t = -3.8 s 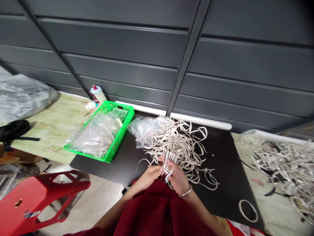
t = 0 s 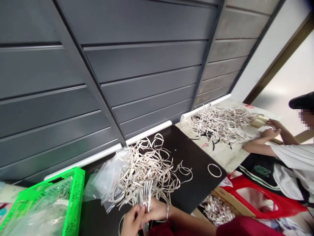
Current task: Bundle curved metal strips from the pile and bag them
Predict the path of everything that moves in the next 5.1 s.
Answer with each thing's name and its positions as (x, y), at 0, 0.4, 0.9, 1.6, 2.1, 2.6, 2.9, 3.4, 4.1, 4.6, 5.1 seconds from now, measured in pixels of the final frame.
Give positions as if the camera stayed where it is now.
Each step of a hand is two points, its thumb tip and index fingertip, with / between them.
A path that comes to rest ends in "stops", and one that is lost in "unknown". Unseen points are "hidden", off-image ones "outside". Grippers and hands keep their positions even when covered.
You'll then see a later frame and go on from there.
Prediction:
bundle of curved metal strips: (147, 194) (147, 196) (150, 191) (150, 195) (154, 201) (146, 212) (140, 221) (140, 214) (136, 211) (143, 224) (142, 225)
small clear zip bag: (144, 213) (142, 220) (138, 217) (139, 217) (139, 203) (139, 211) (138, 218) (139, 212) (135, 211) (143, 222) (142, 224)
left hand: (144, 207)/(141, 219) (139, 211)/(140, 223) (128, 215)/(130, 197) (129, 204)/(130, 203) (139, 207)/(141, 204) (142, 211)/(146, 211) (129, 209)/(132, 218) (131, 209)/(139, 214) (125, 221)/(129, 222) (130, 222)/(135, 226) (128, 222)/(133, 227)
right hand: (139, 226)/(138, 223) (140, 218)/(143, 222) (143, 213)/(146, 215) (149, 186)/(148, 184) (137, 219)/(134, 222) (139, 232)/outside (142, 235)/outside (147, 198)/(146, 199) (147, 212)/(145, 216) (150, 218)/(154, 222) (150, 212)/(150, 215)

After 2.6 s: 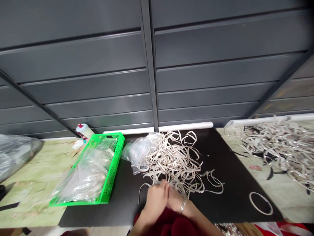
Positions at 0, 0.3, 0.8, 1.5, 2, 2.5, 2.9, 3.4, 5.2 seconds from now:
bundle of curved metal strips: (168, 188) (162, 191) (166, 186) (159, 183) (161, 195) (160, 195) (160, 195) (161, 198) hidden
small clear zip bag: (162, 184) (161, 188) (165, 184) (159, 182) (160, 193) (160, 194) (160, 194) (161, 198) hidden
left hand: (166, 185)/(168, 187) (155, 177)/(156, 185) (159, 178)/(163, 185) (151, 184)/(153, 186) (152, 187)/(154, 192) (151, 186)/(153, 192) (149, 184)/(153, 191) (159, 186)/(161, 194) (92, 168)/(83, 174)
right hand: (159, 198)/(157, 204) (163, 202)/(166, 206) (176, 178)/(174, 177) (168, 189)/(165, 190) (167, 195)/(170, 200) (169, 190)/(168, 193) (168, 188)/(168, 193) (162, 189)/(164, 197) (173, 186)/(172, 186)

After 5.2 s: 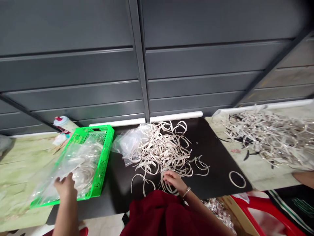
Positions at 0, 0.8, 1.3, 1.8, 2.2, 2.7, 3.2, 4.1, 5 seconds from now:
bundle of curved metal strips: hidden (171, 164) (161, 170) (151, 172) (152, 175) (151, 175) (149, 173) (135, 175) (141, 171)
left hand: (75, 166)/(65, 173) (147, 173)/(148, 173) (157, 167)/(160, 168) (152, 169)/(156, 169) (154, 172)/(158, 172) (150, 172)/(155, 171) (153, 176)/(154, 174) (138, 174)/(139, 174) (146, 172)/(148, 173)
right hand: (165, 175)/(163, 175) (168, 160)/(172, 163) (161, 174)/(159, 173) (167, 169)/(164, 169) (159, 182)/(157, 185) (153, 186)/(154, 191) (152, 186)/(152, 191) unknown

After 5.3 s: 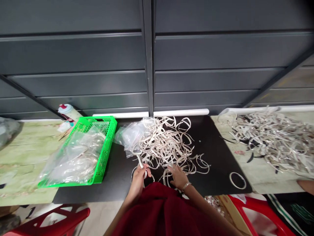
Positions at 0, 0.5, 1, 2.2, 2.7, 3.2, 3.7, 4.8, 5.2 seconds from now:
bundle of curved metal strips: (142, 165) (139, 165) (139, 165) (147, 164) (150, 167) (145, 165) (137, 163) (155, 168) (151, 164)
left hand: (146, 165)/(148, 167) (144, 166)/(146, 167) (144, 166)/(146, 167) (150, 166)/(155, 167) (155, 170)/(157, 170) (153, 171)/(154, 170) (144, 165)/(145, 167) (162, 173)/(160, 173) (159, 171)/(157, 168)
right hand: (172, 179)/(168, 166) (169, 154)/(167, 151) (176, 158)/(174, 157) (163, 171)/(163, 171) (158, 178)/(156, 174) (152, 180)/(153, 180) (168, 176)/(166, 171) (160, 165)/(156, 166) (165, 167)/(164, 163)

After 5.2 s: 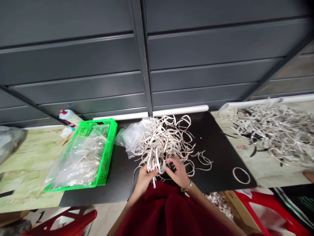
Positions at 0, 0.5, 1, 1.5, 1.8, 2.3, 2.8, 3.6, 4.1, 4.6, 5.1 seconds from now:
bundle of curved metal strips: (151, 164) (146, 159) (155, 161) (155, 163) (158, 164) (149, 166) (155, 171) (160, 184) (158, 172) (155, 166) (161, 165)
left hand: (159, 170)/(158, 167) (154, 163)/(155, 163) (160, 170)/(157, 176) (161, 175)/(158, 178) (164, 177)/(160, 180) (149, 165)/(157, 163) (157, 175)/(161, 171) (161, 191)/(160, 196) (158, 174)/(162, 170) (162, 178)/(164, 179) (163, 180)/(164, 187)
right hand: (165, 166)/(164, 162) (165, 165)/(165, 167) (161, 172)/(160, 169) (162, 170)/(164, 174) (160, 173)/(159, 174) (169, 174)/(163, 177) (154, 187)/(156, 187) (160, 196)/(162, 191) (156, 180)/(159, 185) (158, 177)/(153, 171) (157, 179)/(152, 172)

